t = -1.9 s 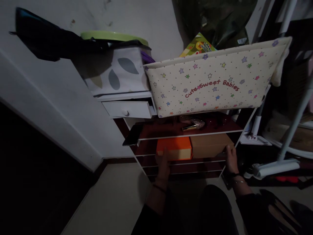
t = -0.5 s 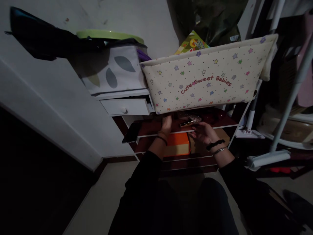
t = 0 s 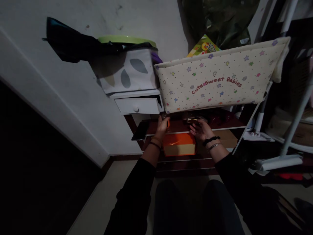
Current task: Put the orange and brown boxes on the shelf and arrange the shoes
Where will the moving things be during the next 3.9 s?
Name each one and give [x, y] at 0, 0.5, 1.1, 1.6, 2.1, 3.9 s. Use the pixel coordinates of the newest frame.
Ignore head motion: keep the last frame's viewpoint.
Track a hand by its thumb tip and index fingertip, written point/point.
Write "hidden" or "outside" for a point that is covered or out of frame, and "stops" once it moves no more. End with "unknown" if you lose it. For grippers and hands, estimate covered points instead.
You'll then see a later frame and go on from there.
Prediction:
glittery gold high-heeled shoe: [193, 120] [191, 119] [186, 119] [181, 120] stops
left hand: [169, 117]/[165, 114] [166, 118]/[161, 118] [169, 118]/[163, 118] [171, 123]/[165, 116] [171, 125]/[165, 116] [219, 124]/[214, 116]
right hand: [197, 120]/[197, 122] [197, 115]/[194, 116] [183, 113]/[185, 111] [177, 123]/[182, 112] [176, 126]/[179, 117] [226, 110]/[229, 111]

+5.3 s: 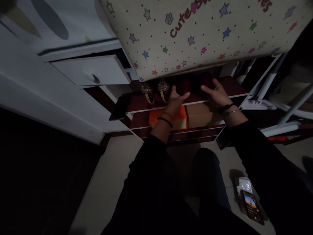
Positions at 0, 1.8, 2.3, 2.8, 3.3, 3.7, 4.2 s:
dark red shoe: [204, 84] [203, 87] [196, 86] [196, 86] [196, 86] [198, 84] [210, 83]
right hand: [201, 86]/[203, 78] [202, 95]/[209, 86] [200, 149]/[202, 145] [203, 176]/[214, 132] [207, 172]/[214, 136] [201, 95]/[194, 82] [191, 93]/[190, 80]

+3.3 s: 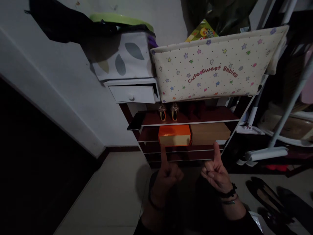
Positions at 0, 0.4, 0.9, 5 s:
orange shoe box: [175, 135] [175, 135] [175, 135] [157, 134]
dark red shoe: [200, 108] [200, 108] [210, 108] [222, 109]
left hand: [175, 177]/[164, 145] [166, 161]/[162, 150] [158, 177]/[154, 168] [171, 152]/[175, 143]
right hand: [209, 171]/[213, 144] [203, 116]/[197, 107] [195, 114]/[194, 105] [182, 165]/[184, 169]

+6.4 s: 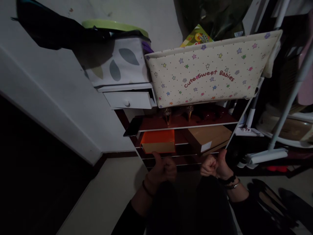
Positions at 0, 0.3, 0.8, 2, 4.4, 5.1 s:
brown UGG shoe box: [209, 138] [209, 138] [209, 138] [207, 138] [212, 156] [208, 146]
left hand: [153, 151]/[163, 168] [155, 151]/[163, 168] [168, 159]/[167, 172] [188, 152]/[193, 152] [203, 183]/[192, 162] [195, 157]/[187, 147]
right hand: [224, 149]/[215, 169] [224, 150]/[215, 170] [222, 153]/[210, 174] [203, 154]/[205, 138] [236, 176]/[229, 169] [232, 167]/[228, 161]

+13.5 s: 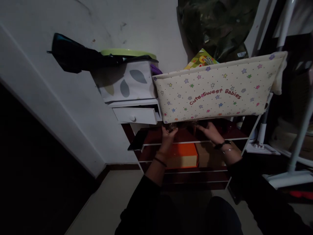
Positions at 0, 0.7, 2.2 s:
glittery gold high-heeled shoe: [171, 128] [164, 129] [163, 129]
glittery gold high-heeled shoe: [195, 125] [182, 129] [177, 129]
left hand: [178, 127]/[168, 121] [171, 130]/[166, 125] [218, 135]/[212, 123]
right hand: [196, 126]/[198, 120] [175, 127]/[177, 125] [226, 124]/[229, 122]

